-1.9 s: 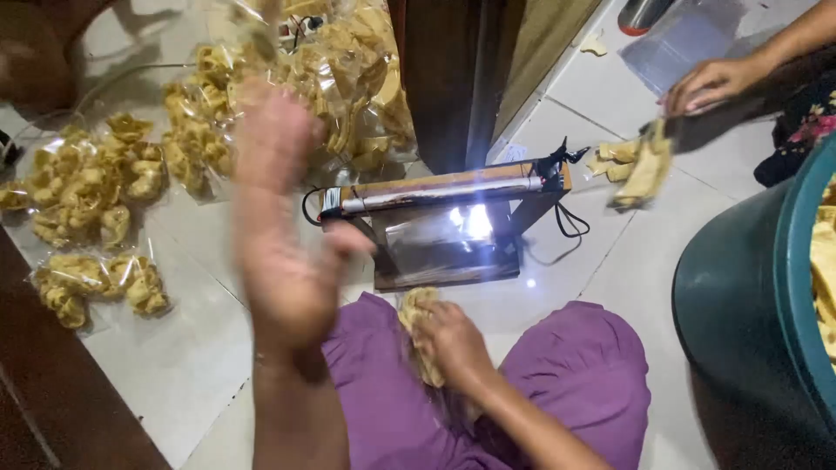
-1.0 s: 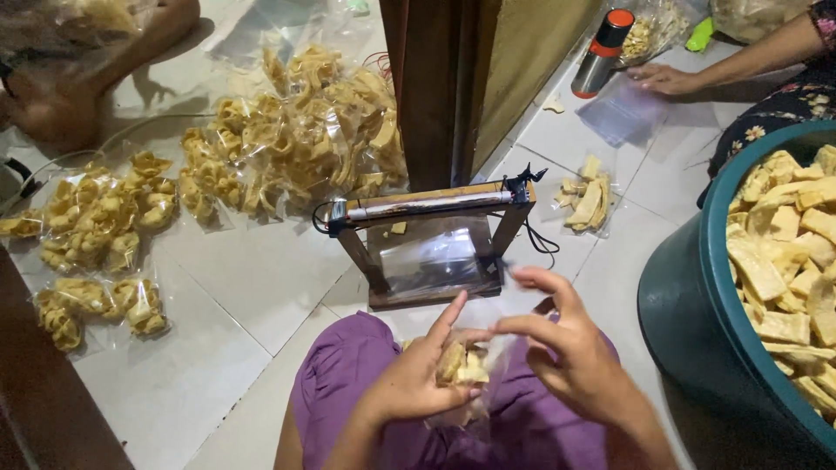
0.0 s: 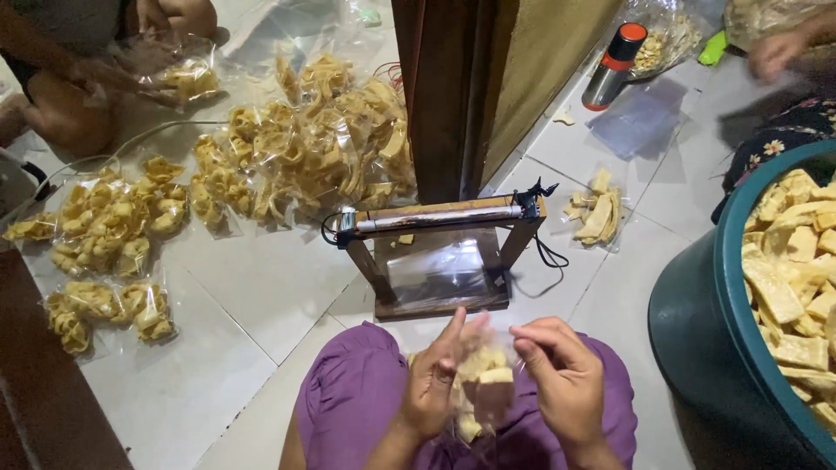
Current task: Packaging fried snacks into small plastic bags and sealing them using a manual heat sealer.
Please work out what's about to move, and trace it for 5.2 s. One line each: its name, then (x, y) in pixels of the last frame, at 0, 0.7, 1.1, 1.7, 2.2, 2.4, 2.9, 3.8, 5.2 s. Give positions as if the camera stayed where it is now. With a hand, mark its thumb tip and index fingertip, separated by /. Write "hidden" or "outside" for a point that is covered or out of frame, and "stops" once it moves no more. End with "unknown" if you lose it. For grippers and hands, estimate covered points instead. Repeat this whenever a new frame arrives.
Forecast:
small clear bag of fried snacks: (482, 376) (470, 347) (465, 301) (449, 294) (450, 285) (450, 283) hidden hidden hidden
small clear bag of fried snacks: hidden (433, 388) (433, 388) (433, 388) (433, 388) (433, 388) (420, 368) (479, 394) (470, 371)
left hand: (460, 362)/(464, 311) (439, 335)/(447, 328) (442, 322)/(437, 288) (408, 259)/(409, 261) (407, 249)/(410, 247) (405, 248)/(409, 245) (327, 141)/(233, 101) (491, 431)/(459, 329) (459, 369)/(459, 349)
right hand: (516, 347)/(511, 336) (527, 328)/(501, 316) (487, 300)/(487, 278) (482, 249)/(480, 252) (480, 238)/(479, 240) (479, 236)/(478, 238) (423, 398)/(426, 391) (487, 372)/(485, 337) (491, 370)/(488, 360)

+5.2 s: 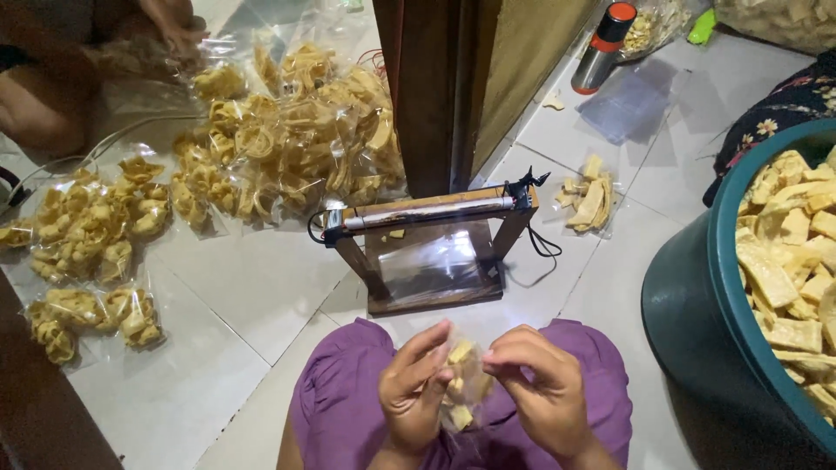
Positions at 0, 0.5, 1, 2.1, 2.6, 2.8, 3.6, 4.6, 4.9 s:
small clear bag of fried snacks: (466, 371) (482, 366) (462, 321) (441, 276) (310, 235) hidden hidden hidden hidden
small clear bag of fried snacks: (460, 415) (460, 415) (460, 415) (460, 415) (460, 415) (438, 391) (481, 398) (476, 362) (470, 338)
left hand: (455, 373)/(454, 352) (431, 345)/(427, 316) (428, 334)/(424, 335) (396, 253)/(402, 248) (216, 212)/(228, 235) (255, 212)/(229, 201) (496, 443)/(460, 339) (456, 380)/(461, 354) (440, 346)/(436, 346)
right hand: (487, 372)/(483, 363) (527, 342)/(506, 335) (491, 309)/(490, 311) (481, 239)/(476, 242) (483, 351)/(478, 343) (455, 449)/(430, 406) (496, 392)/(491, 382) (511, 358)/(504, 332) (509, 326)/(508, 329)

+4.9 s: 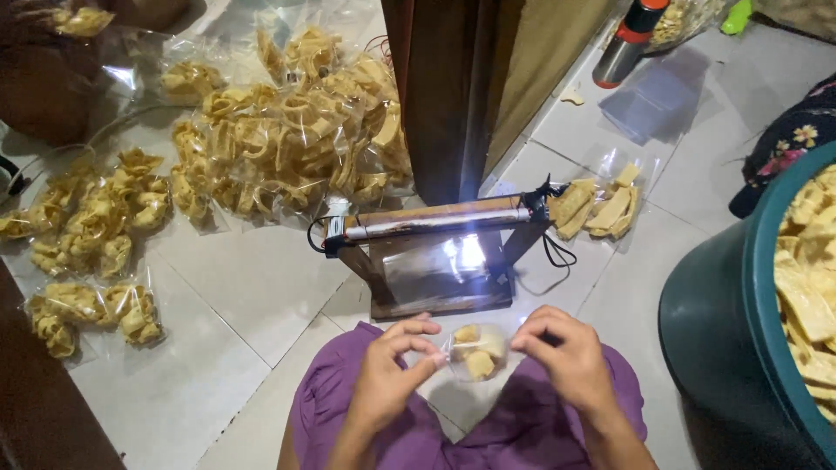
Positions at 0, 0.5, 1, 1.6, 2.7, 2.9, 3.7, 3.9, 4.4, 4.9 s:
small clear bag of fried snacks: (475, 352) (452, 307) (452, 299) (308, 84) hidden hidden hidden hidden hidden hidden
small clear bag of fried snacks: (572, 206) (572, 206) (572, 206) (572, 206) (512, 399) (506, 418) (476, 360) (473, 353) (462, 316) (460, 305)
left hand: (443, 365)/(438, 365) (405, 265)/(409, 262) (406, 257)/(409, 257) (154, 165)/(159, 120) (548, 463)/(499, 343) (485, 432)/(492, 393) (452, 390)/(464, 367) (446, 376)/(439, 375) (412, 266)/(416, 264) (414, 251)/(415, 252)
right hand: (518, 344)/(517, 348) (493, 254)/(490, 256) (488, 243)/(487, 246) (603, 210)/(598, 205) (558, 402)/(551, 385) (541, 424)/(542, 406) (515, 370)/(508, 348) (506, 357)/(505, 356) (500, 252)/(497, 257) (492, 239)/(492, 242)

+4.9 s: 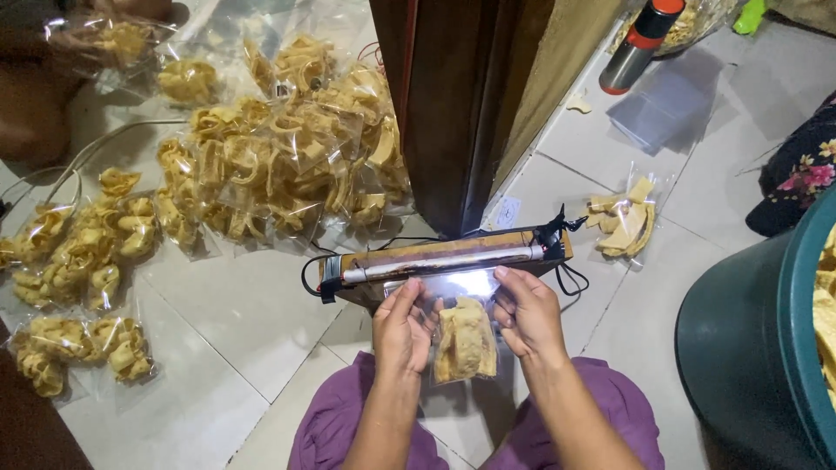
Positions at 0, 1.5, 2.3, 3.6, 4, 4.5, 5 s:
small clear bag of fried snacks: (627, 222) (636, 234) (518, 443) (481, 441) (476, 385) (459, 342) (460, 331)
left hand: (412, 281)/(414, 282) (143, 418)/(184, 400) outside/(485, 399) (438, 442)/(455, 417) (441, 424)/(440, 418) (412, 296)/(411, 297) (410, 286)/(409, 287)
right hand: (498, 273)/(497, 276) (623, 260)/(642, 254) outside/(570, 391) (540, 425)/(515, 411) (500, 409)/(503, 402) (494, 283)/(494, 287) (492, 271)/(492, 275)

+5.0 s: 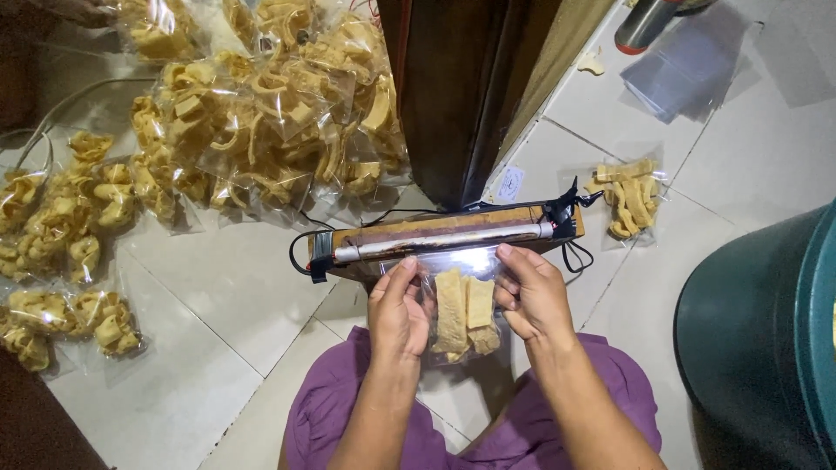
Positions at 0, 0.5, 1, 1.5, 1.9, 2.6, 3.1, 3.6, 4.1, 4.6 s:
small clear bag of fried snacks: (462, 309) (157, 179) (300, 260) stops
small clear bag of fried snacks: (630, 201) (630, 201) (619, 205) (579, 405) (530, 452) (529, 400) (517, 398) (492, 361) (472, 322) (471, 317)
left hand: (411, 262)/(409, 262) (18, 203)/(39, 199) (363, 381)/(297, 326) outside/(541, 367) (541, 465)/(492, 359) (502, 434)/(494, 422) (469, 391)/(474, 376) (461, 375)/(459, 373) (419, 270)/(421, 269) (414, 261)/(417, 258)
right hand: (500, 247)/(500, 251) (629, 246)/(629, 246) (624, 243)/(639, 233) (560, 400)/(576, 366) (558, 422)/(551, 409) (555, 428)/(557, 421) (573, 377)/(567, 366) (528, 358)/(529, 355) (509, 257)/(508, 263) (508, 250)/(506, 250)

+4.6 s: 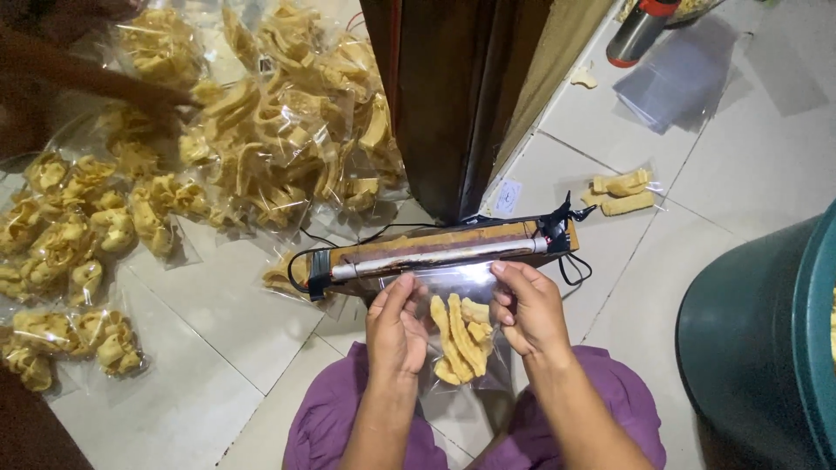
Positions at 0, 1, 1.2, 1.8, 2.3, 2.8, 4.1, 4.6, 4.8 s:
small clear bag of fried snacks: (460, 336) (481, 456) outside hidden hidden hidden hidden hidden hidden
small clear bag of fried snacks: (620, 192) (620, 192) (620, 192) (620, 192) (620, 192) (540, 415) (510, 463) (504, 457) (502, 425)
left hand: (404, 279)/(407, 276) outside/(437, 390) outside/(486, 461) (385, 384)/(329, 357) (376, 363)/(375, 355) (499, 434)/(508, 408) outside outside outside
right hand: (496, 267)/(495, 268) outside/(507, 407) outside/(516, 428) (598, 261)/(597, 243) (575, 237)/(593, 210) (592, 443)/(575, 426) outside (592, 458)/(562, 447) (556, 461)/(552, 429)

